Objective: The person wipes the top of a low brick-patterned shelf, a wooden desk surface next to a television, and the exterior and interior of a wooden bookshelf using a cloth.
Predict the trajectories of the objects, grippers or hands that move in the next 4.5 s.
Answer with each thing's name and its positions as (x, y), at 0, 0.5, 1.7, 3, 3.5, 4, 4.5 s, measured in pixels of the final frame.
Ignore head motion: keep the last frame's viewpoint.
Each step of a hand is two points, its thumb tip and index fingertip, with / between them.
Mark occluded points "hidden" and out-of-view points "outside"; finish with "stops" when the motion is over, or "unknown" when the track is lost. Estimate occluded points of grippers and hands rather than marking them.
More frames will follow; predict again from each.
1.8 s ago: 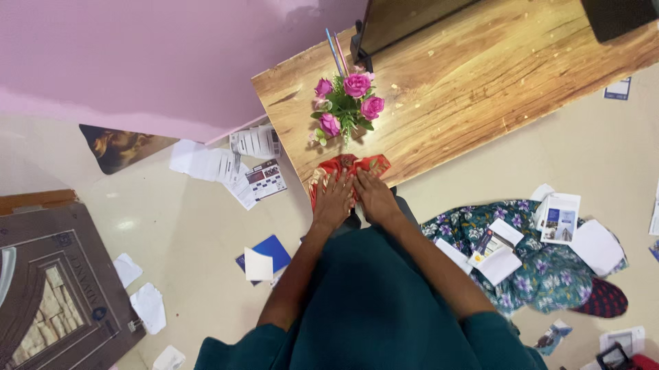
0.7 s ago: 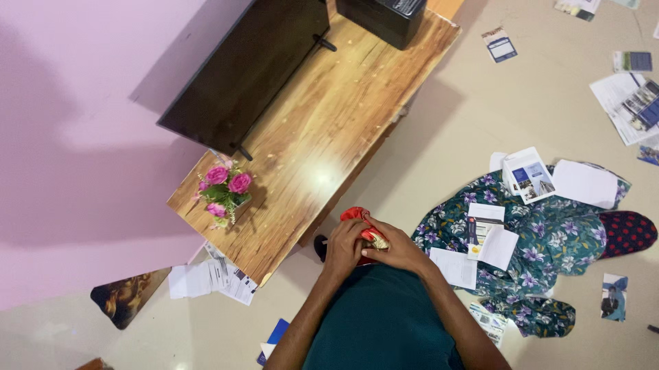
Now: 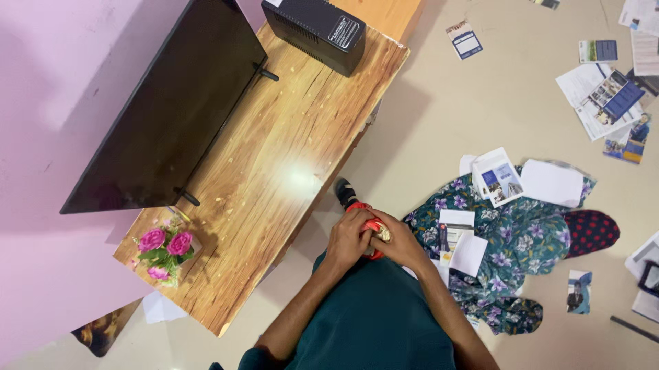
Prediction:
red and cream patterned cloth: (372, 226) (359, 118) (318, 120) (313, 131) (318, 132) (317, 131) (311, 127)
left hand: (369, 228)/(371, 217) (365, 125)/(361, 108) (325, 139)/(313, 128) (314, 146)/(309, 142) (307, 144)/(298, 132) (309, 144)/(303, 140) (317, 142)/(303, 135)
right hand: (370, 240)/(371, 210) (369, 129)/(361, 110) (331, 132)/(312, 123) (322, 142)/(306, 127) (323, 128)/(310, 127) (324, 133)/(307, 131) (324, 142)/(318, 138)

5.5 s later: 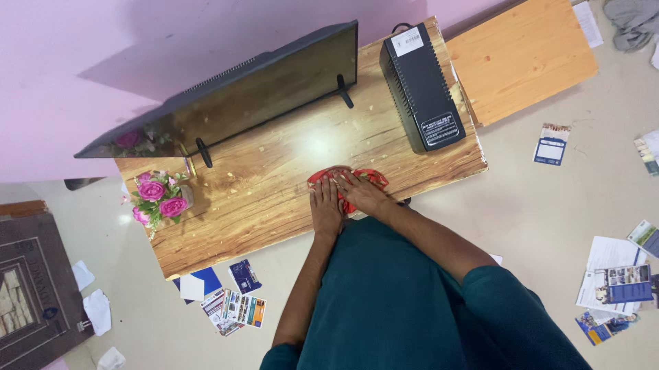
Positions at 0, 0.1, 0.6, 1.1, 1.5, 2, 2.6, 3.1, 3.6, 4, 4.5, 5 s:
left hand: (343, 200)/(332, 179) (340, 196)/(329, 176) (342, 200)/(331, 179) (342, 202)/(333, 177) (335, 199)/(332, 175) (335, 199)/(332, 175) (344, 209)/(335, 180) (342, 209)/(336, 179) (342, 207)/(338, 182) (341, 205)/(337, 177) (342, 207)/(340, 180) (347, 223)/(342, 191)
right hand: (354, 197)/(336, 183) (357, 194)/(335, 180) (358, 194)/(339, 183) (355, 194)/(343, 185) (354, 195)/(338, 180) (352, 199)/(340, 182) (356, 198)/(342, 184) (359, 201)/(345, 189) (362, 201)/(343, 189) (362, 198)/(343, 185) (364, 200)/(344, 188) (366, 205)/(347, 193)

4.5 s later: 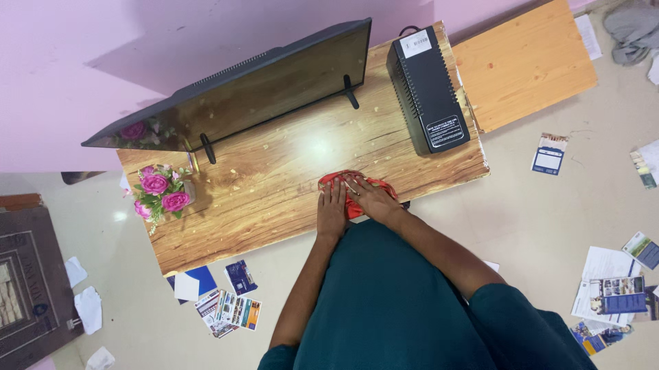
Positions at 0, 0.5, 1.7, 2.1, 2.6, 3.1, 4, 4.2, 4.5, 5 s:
red and cream patterned cloth: (353, 191) (356, 194) (355, 188) (355, 189) (433, 231) (506, 216) (510, 119) (489, 126) (487, 128) (475, 111)
left hand: (343, 205)/(343, 178) (349, 222)/(344, 189) (342, 201)/(346, 176) (341, 204)/(346, 180) (418, 241)/(420, 221) (492, 218)/(501, 195) (522, 141)/(510, 115) (501, 147)/(483, 131) (500, 154)/(478, 141) (502, 140)/(481, 124)
right hand: (366, 199)/(346, 186) (368, 203)/(349, 191) (360, 202)/(350, 187) (357, 204)/(351, 191) (430, 255)/(425, 225) (510, 229)/(510, 199) (530, 126)/(521, 111) (509, 126)/(491, 122) (515, 147)/(492, 132) (491, 120)/(477, 114)

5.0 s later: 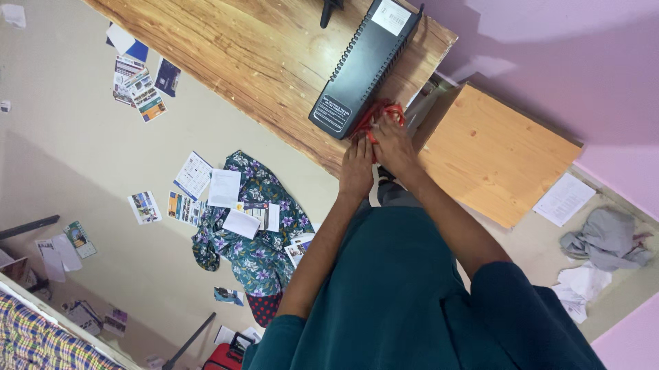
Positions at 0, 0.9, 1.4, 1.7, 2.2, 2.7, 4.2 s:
red and cream patterned cloth: (376, 125) (383, 118) (394, 108) (397, 105) (343, 205) (292, 324) outside
left hand: (367, 166)/(367, 139) (376, 155)/(374, 129) (385, 151)/(391, 125) (381, 144)/(387, 120) (348, 224)/(326, 197) (306, 334)/(284, 326) outside
right hand: (376, 145)/(374, 130) (387, 134)/(381, 122) (402, 125)/(397, 112) (399, 117)/(393, 103) (351, 208)/(346, 202) (293, 326)/(290, 318) outside

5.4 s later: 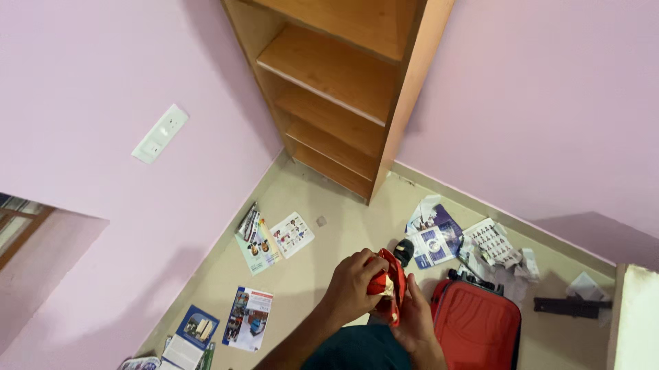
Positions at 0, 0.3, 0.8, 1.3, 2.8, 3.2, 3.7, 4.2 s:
red and cream patterned cloth: (389, 286) (454, 159) (462, 58) (461, 31) outside outside outside outside
left hand: (384, 291)/(385, 267) (459, 162)/(463, 119) (454, 50)/(452, 33) (461, 36)/(460, 23) outside outside outside outside
right hand: (412, 277)/(385, 271) (456, 162)/(436, 161) (505, 63)/(473, 67) (464, 54)/(483, 12) outside outside outside outside

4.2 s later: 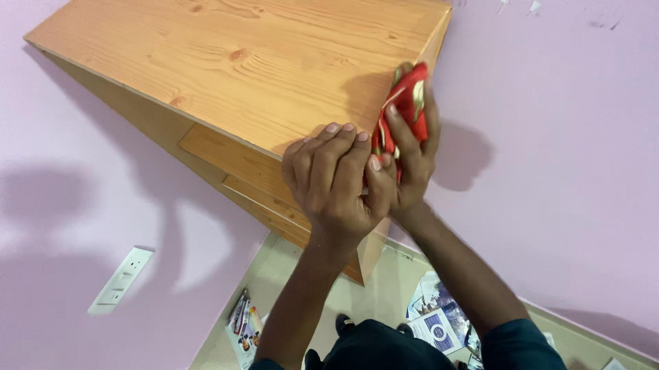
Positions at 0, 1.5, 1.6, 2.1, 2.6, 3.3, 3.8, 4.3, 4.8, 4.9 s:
red and cream patterned cloth: (402, 113) (413, 137) (396, 173) (391, 190) (386, 198) (391, 196) (386, 209) (381, 215) (388, 173) (398, 135)
right hand: (390, 141)/(392, 101) (379, 154)/(411, 122) (372, 185)/(393, 156) (375, 206)/(389, 179) (383, 214)/(391, 186) (391, 194)/(401, 176) (383, 213)/(393, 189) (374, 227)/(382, 192) (380, 195)/(387, 162) (392, 156)/(402, 123)

